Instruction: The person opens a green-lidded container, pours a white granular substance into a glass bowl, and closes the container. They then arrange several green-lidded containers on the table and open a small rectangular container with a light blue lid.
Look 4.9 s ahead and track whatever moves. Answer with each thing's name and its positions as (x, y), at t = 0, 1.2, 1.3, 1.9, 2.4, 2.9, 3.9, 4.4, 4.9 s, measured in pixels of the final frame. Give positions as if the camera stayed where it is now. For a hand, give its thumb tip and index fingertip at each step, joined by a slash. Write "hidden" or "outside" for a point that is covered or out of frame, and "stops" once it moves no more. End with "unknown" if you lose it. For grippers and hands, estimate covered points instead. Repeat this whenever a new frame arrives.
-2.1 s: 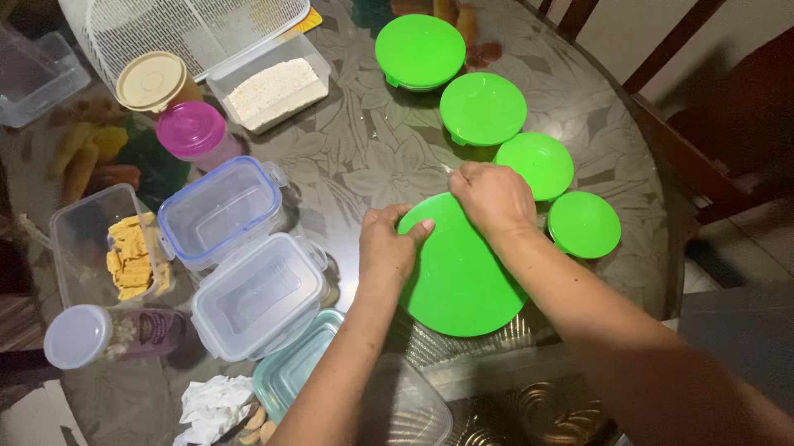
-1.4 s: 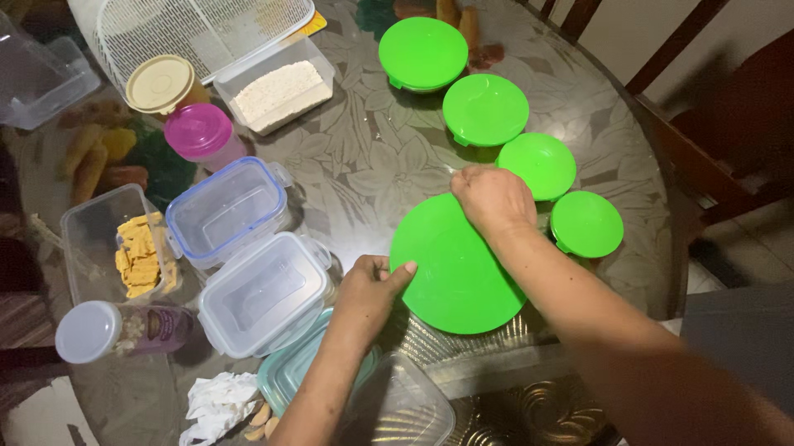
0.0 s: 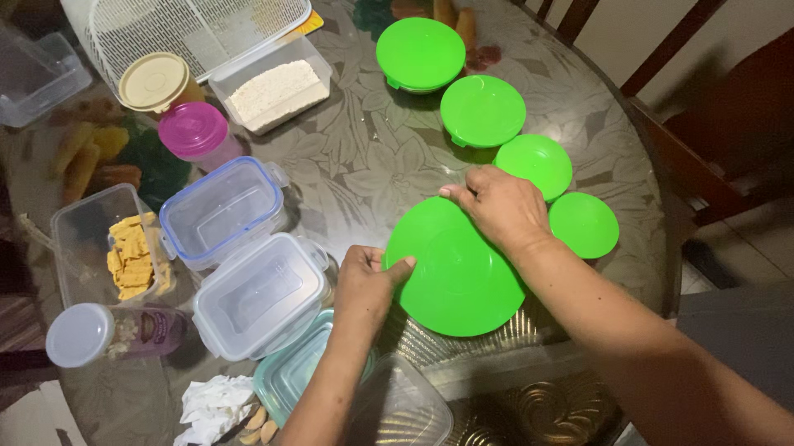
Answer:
large round green lid: (455, 265) (455, 264) (455, 264) (453, 264) (449, 249) (478, 246) (594, 338) (457, 196) (379, 135)
left hand: (411, 259)/(382, 263) (410, 264)/(388, 229) (411, 265)/(387, 227) (405, 261)/(384, 227) (393, 235)/(370, 215) (417, 232)/(408, 206) outside (413, 203)/(373, 163) (343, 134)/(308, 113)
right hand: (442, 192)/(477, 199) (440, 190)/(475, 194) (441, 191)/(476, 195) (438, 191)/(470, 191) (443, 166)/(466, 175) (544, 127)/(526, 166) (654, 268)/(621, 260) (546, 140)/(530, 126) (442, 132)/(436, 101)

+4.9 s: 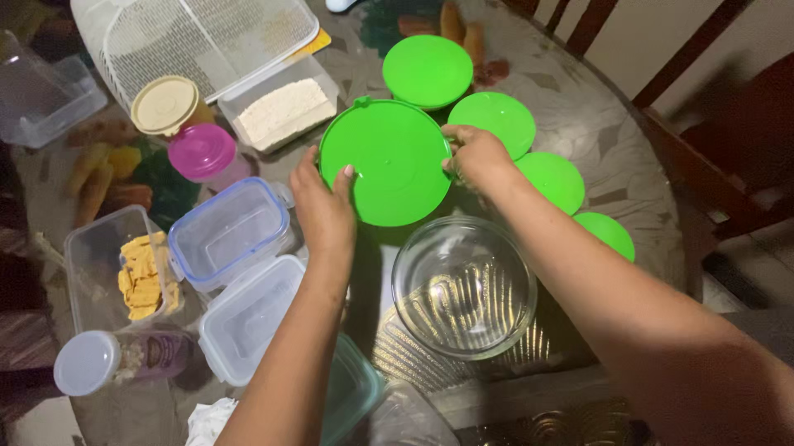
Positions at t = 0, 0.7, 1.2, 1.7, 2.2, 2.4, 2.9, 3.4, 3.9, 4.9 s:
large round green lid: (386, 162) (385, 203) (386, 211) (386, 211) (386, 204) stops
clear rectangular container of white grains: (280, 105) (280, 105) (280, 105) (280, 105) (280, 105) (280, 105) (280, 105) (280, 105) (280, 105) (297, 104)
left hand: (347, 170)/(313, 150) (341, 206)/(322, 200) (342, 209)/(329, 209) (364, 211)/(342, 190) (393, 254)/(376, 220) (391, 253)/(375, 218) (383, 241)/(369, 200) (383, 187)/(363, 157) (356, 139)/(318, 136) (313, 118)/(319, 112)
right hand: (446, 164)/(441, 132) (435, 200)/(428, 164) (437, 199)/(428, 175) (421, 191)/(426, 174) (455, 223)/(446, 207) (460, 218)/(445, 204) (448, 208)/(436, 197) (422, 168)/(417, 162) (383, 131)/(380, 125) (369, 120)/(365, 110)

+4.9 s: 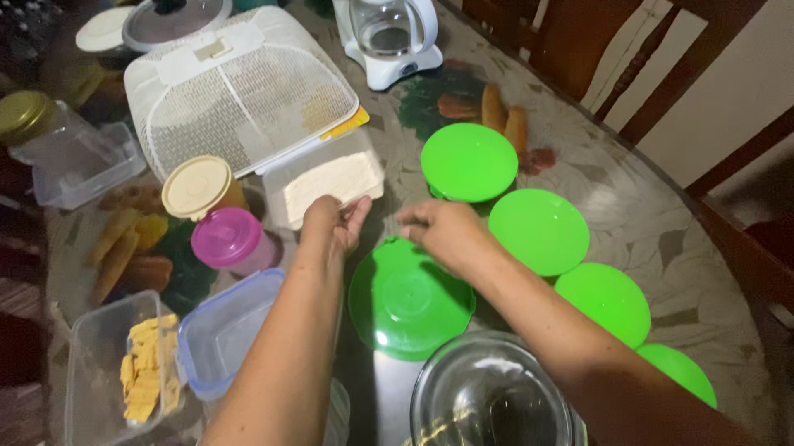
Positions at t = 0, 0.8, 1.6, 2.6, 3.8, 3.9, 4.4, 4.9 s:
clear rectangular container of white grains: (325, 181) (433, 300) (576, 427) outside (523, 419) (532, 421) (557, 442) outside
left hand: (340, 201)/(347, 192) (398, 327)/(417, 322) (414, 365)/(427, 360) (441, 395)/(449, 371) (439, 371)/(458, 350) (444, 369)/(461, 348) (490, 378)/(495, 353) (444, 352)/(470, 331)
right hand: (406, 233)/(401, 218) (505, 261)/(476, 267) (645, 402)/(595, 358) (644, 425)/(596, 383) (645, 370)/(587, 330) (661, 360)/(593, 327) (651, 389)/(595, 367) outside/(659, 381)

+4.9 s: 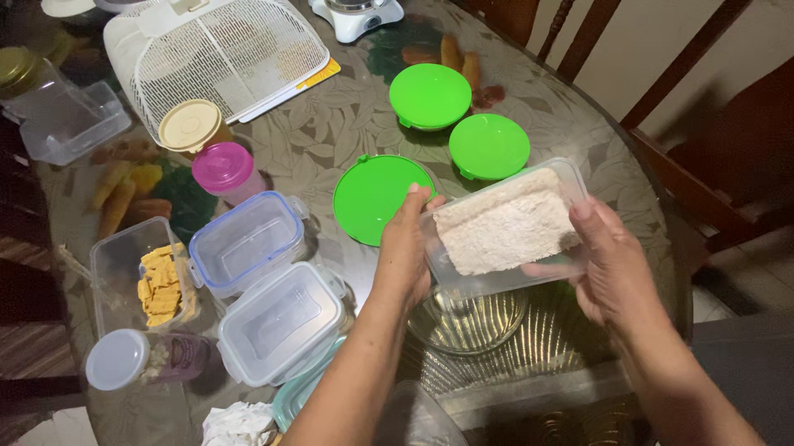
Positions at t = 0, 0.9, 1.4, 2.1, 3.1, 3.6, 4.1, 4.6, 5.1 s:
clear rectangular container of white grains: (509, 229) (494, 211) (490, 211) (486, 218) (488, 226) (489, 224) (494, 224) stops
left hand: (411, 190)/(432, 192) (386, 200)/(428, 199) (387, 216)/(419, 206) (399, 221)/(419, 205) (397, 229)/(417, 205) (397, 231)/(418, 206) (401, 224)/(422, 207) stops
right hand: (580, 201)/(555, 187) (543, 201)/(502, 190) (549, 198)/(503, 175) (540, 203)/(496, 178) (542, 211)/(501, 188) (543, 211)/(502, 187) (546, 212)/(501, 187) stops

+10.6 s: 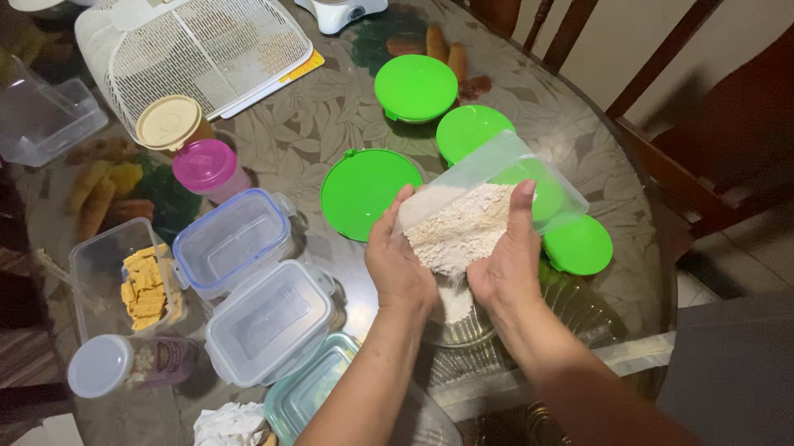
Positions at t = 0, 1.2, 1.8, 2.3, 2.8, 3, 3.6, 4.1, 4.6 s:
clear rectangular container of white grains: (488, 204) (490, 197) (493, 192) (493, 191) (493, 191) (495, 187) (496, 185) (489, 183) (488, 186)
right hand: (534, 188)/(493, 169) (544, 184)/(491, 164) (549, 179)/(490, 161) (548, 178)/(493, 160) (551, 178)/(498, 156) (554, 175)/(496, 152) (552, 170)/(497, 151) (547, 168)/(491, 152) (547, 172)/(488, 152)

